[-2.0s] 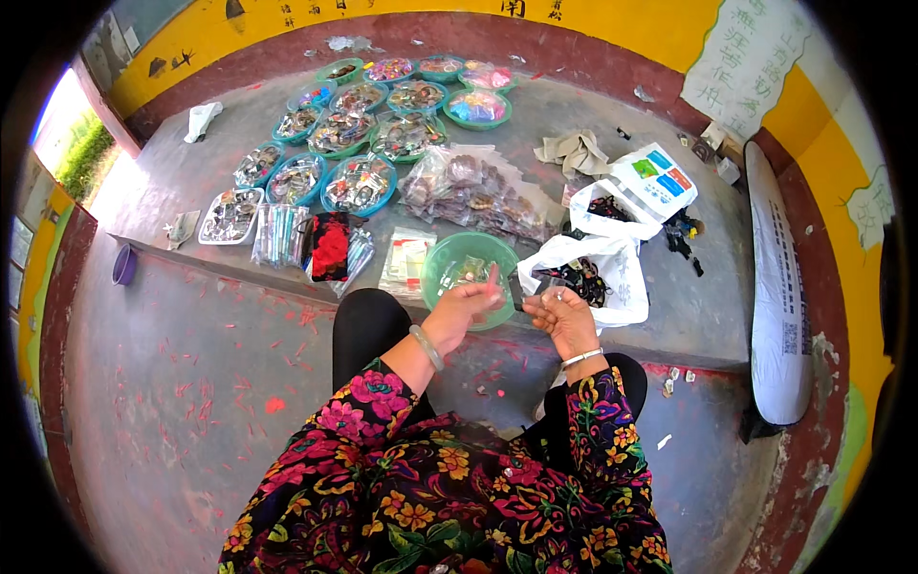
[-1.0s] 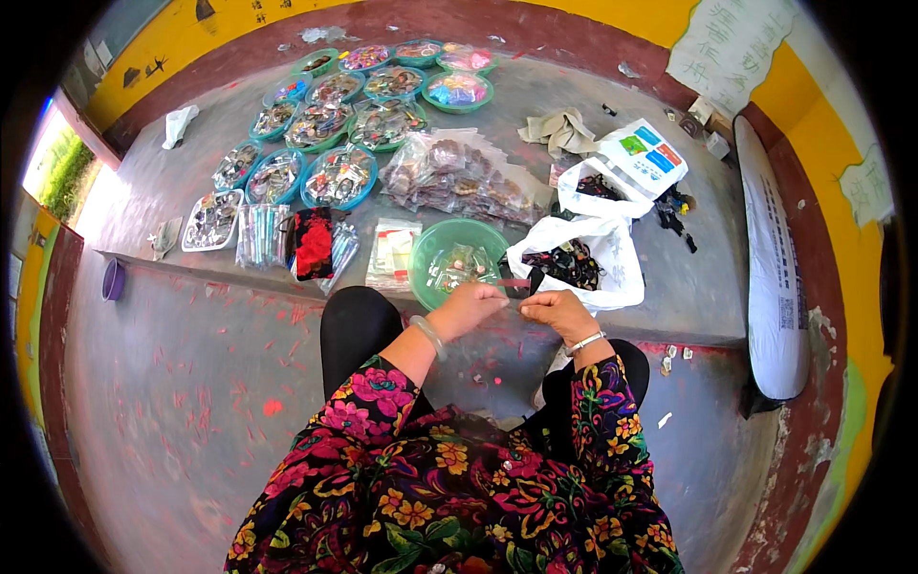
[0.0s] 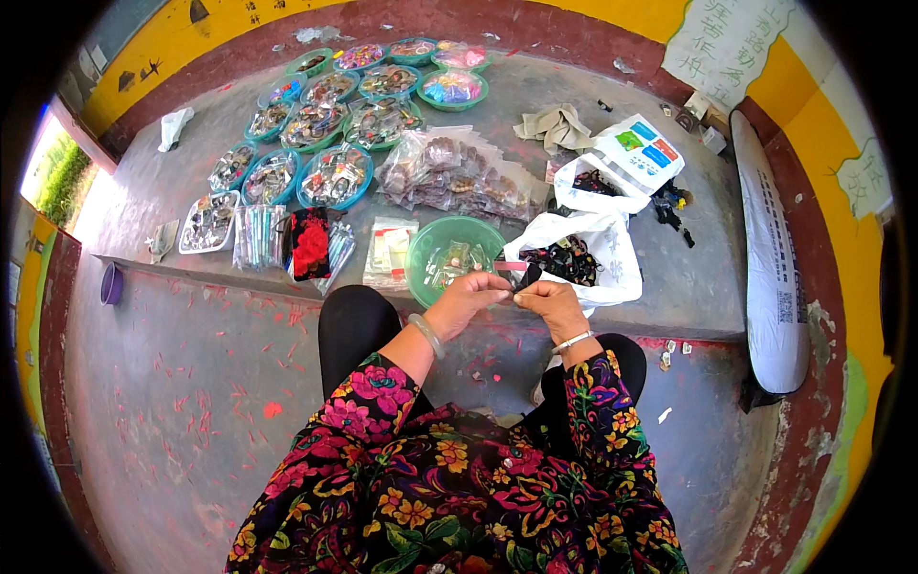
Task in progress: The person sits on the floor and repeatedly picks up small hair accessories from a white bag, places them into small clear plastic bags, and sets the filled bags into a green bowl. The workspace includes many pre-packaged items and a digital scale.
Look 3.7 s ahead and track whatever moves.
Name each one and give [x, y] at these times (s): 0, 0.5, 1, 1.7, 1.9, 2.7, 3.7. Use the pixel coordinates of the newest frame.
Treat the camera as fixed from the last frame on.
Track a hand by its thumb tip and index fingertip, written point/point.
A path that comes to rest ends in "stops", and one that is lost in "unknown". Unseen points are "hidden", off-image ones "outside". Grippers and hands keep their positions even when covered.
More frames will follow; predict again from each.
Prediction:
small clear plastic bag: [511, 280] [512, 291] [507, 287] [505, 294] [506, 291] [505, 284] [501, 297]

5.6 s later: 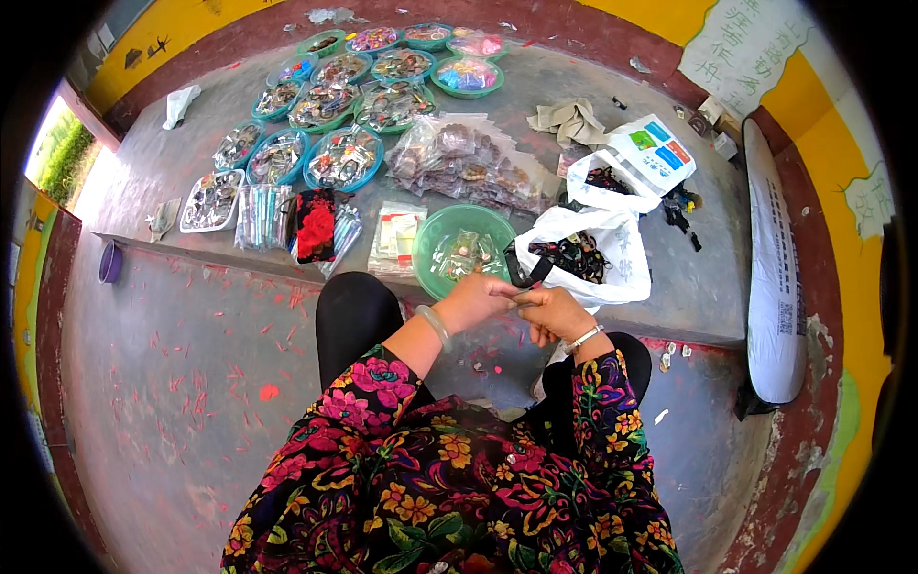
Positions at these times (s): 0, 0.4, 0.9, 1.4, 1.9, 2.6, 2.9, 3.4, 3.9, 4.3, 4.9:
small clear plastic bag: [516, 297] [519, 292] [510, 289] [505, 284] [502, 278] [502, 278] [508, 276] [503, 279] [506, 283] stops
black hair tie: hidden hidden hidden hidden hidden [585, 260] [598, 243] [527, 261] [520, 269] stops
left hand: [512, 303]/[520, 293] [509, 300]/[519, 292] [509, 289]/[515, 287] [502, 280]/[507, 282] [503, 277]/[510, 277] [507, 276]/[516, 277] [511, 277]/[518, 277] [499, 277]/[509, 278] [503, 282]/[511, 281] [505, 286]/[504, 290] [511, 289]/[507, 290]
right hand: [523, 307]/[513, 307] [528, 301]/[521, 304] [517, 301]/[521, 303] [517, 308]/[514, 302] [582, 255]/[588, 256] [583, 251]/[585, 259] [598, 233]/[595, 237] [542, 259]/[536, 256] [529, 266]/[528, 263] [526, 271]/[527, 270] [523, 277]/[528, 274]

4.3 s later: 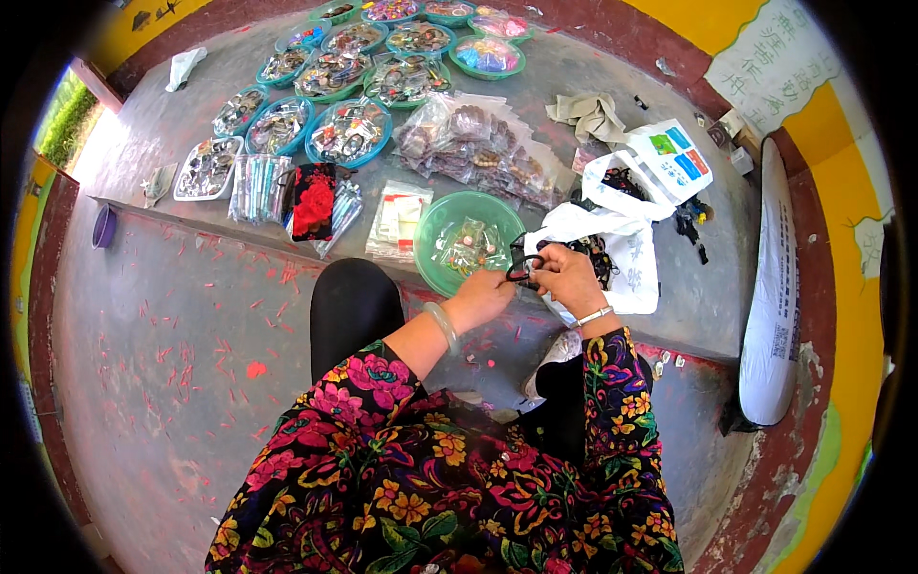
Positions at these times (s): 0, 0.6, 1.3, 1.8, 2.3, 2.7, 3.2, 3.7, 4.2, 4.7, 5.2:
black hair tie: [525, 271] [527, 277] [529, 277] [528, 282] [526, 286] [523, 290] [524, 286] [522, 288] stops
left hand: [510, 285]/[507, 288] [516, 290]/[511, 290] [517, 288]/[517, 290] [518, 290]/[528, 283] [516, 282]/[525, 282] [518, 278]/[528, 285] [517, 271]/[530, 275] stops

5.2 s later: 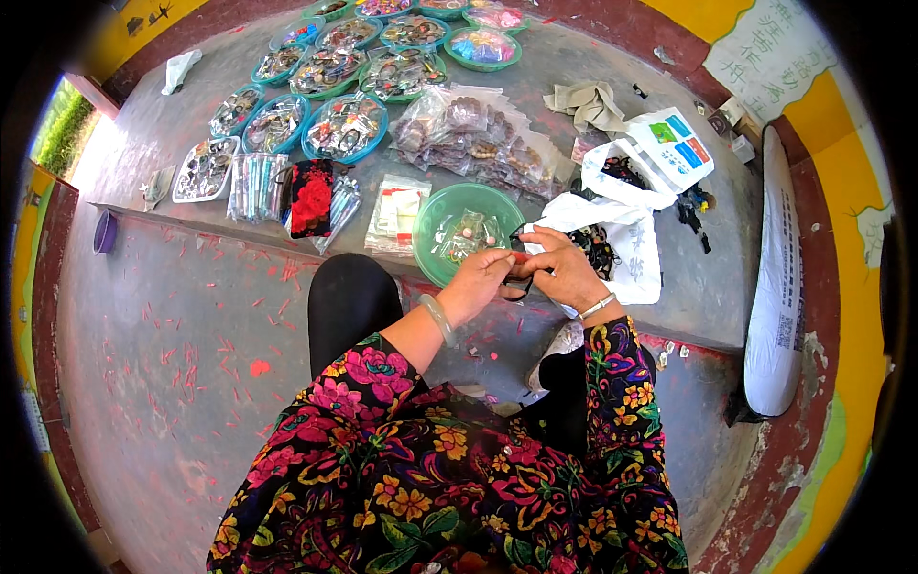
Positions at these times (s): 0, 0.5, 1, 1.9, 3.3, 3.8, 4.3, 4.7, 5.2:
left hand: [511, 259]/[526, 260] [504, 249]/[518, 249] [506, 248]/[520, 245] [502, 248]/[513, 246] [513, 278]/[517, 273] stops
right hand: [542, 272]/[524, 269] [535, 265]/[524, 255] [528, 259]/[531, 251] [535, 252]/[528, 251] [521, 273]/[525, 276] [519, 270]/[522, 268] stops

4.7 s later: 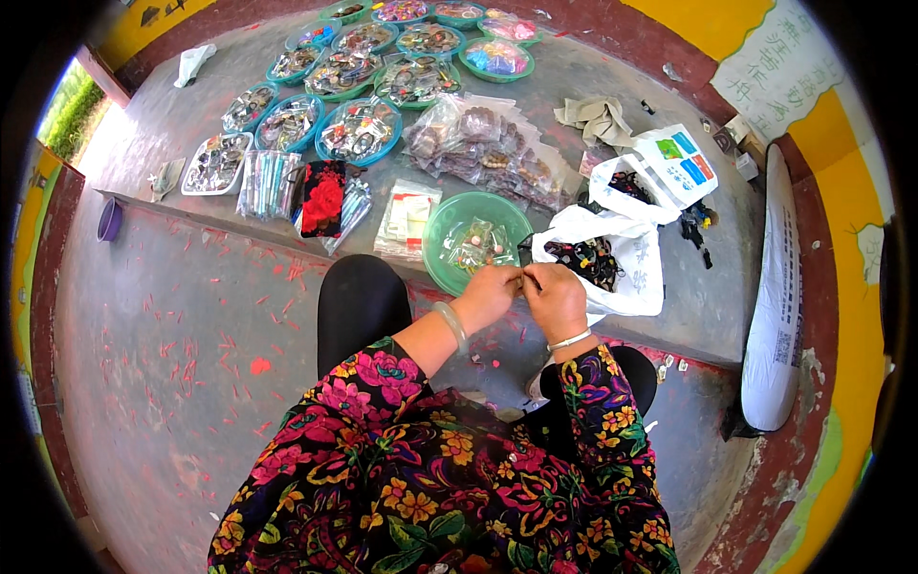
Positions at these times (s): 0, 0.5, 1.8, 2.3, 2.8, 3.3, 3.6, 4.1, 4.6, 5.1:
small clear plastic bag: [519, 284] [520, 283] [520, 281] [478, 248] [522, 269] [522, 279] [524, 280] [524, 279] [492, 262] [498, 267]
black hair tie: hidden hidden [517, 286] [477, 252] [515, 268] hidden hidden hidden [493, 265] [499, 270]
left hand: [520, 282]/[527, 276] [523, 281]/[527, 277] [519, 269]/[526, 272] [469, 228]/[484, 227] [511, 261]/[515, 259] [521, 274]/[525, 268] [523, 275]/[526, 268] [525, 278]/[527, 275] [492, 242]/[501, 246] [496, 245]/[504, 250]
right hand: [529, 277]/[532, 275] [533, 274]/[535, 274] [544, 271]/[545, 269] [549, 287]/[550, 283] [534, 285]/[543, 277] [533, 286]/[539, 275] [534, 286]/[539, 281] [534, 286]/[538, 279] [538, 303]/[541, 298] [517, 344]/[517, 328]

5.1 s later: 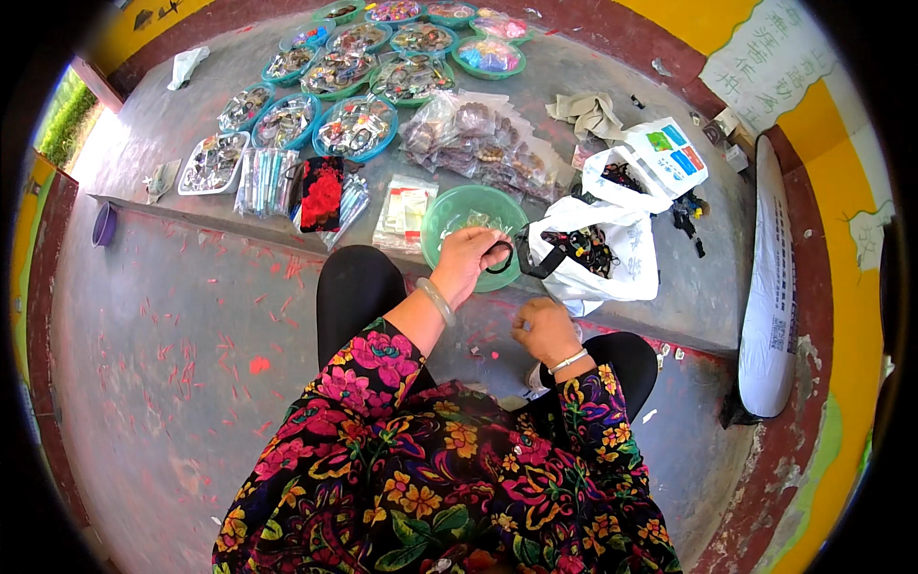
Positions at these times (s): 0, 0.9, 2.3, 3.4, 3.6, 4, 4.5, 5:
small clear plastic bag: [496, 254] [494, 256] [516, 278] [523, 292] stops
black hair tie: [498, 257] [495, 259] [516, 280] [524, 289] stops
left hand: [494, 232]/[502, 237] [493, 235]/[502, 239] [514, 254]/[520, 253] [519, 261]/[528, 258] [518, 261]/[527, 257] [519, 251]/[527, 250] [518, 259]/[521, 261] [524, 262]/[528, 267]
right hand: [517, 330]/[516, 314] [662, 320]/[646, 338] [532, 265]/[531, 265] [541, 272]/[535, 259] [543, 271]/[537, 260] [544, 271]/[538, 266] [545, 269]/[541, 256] [536, 269]/[535, 270]

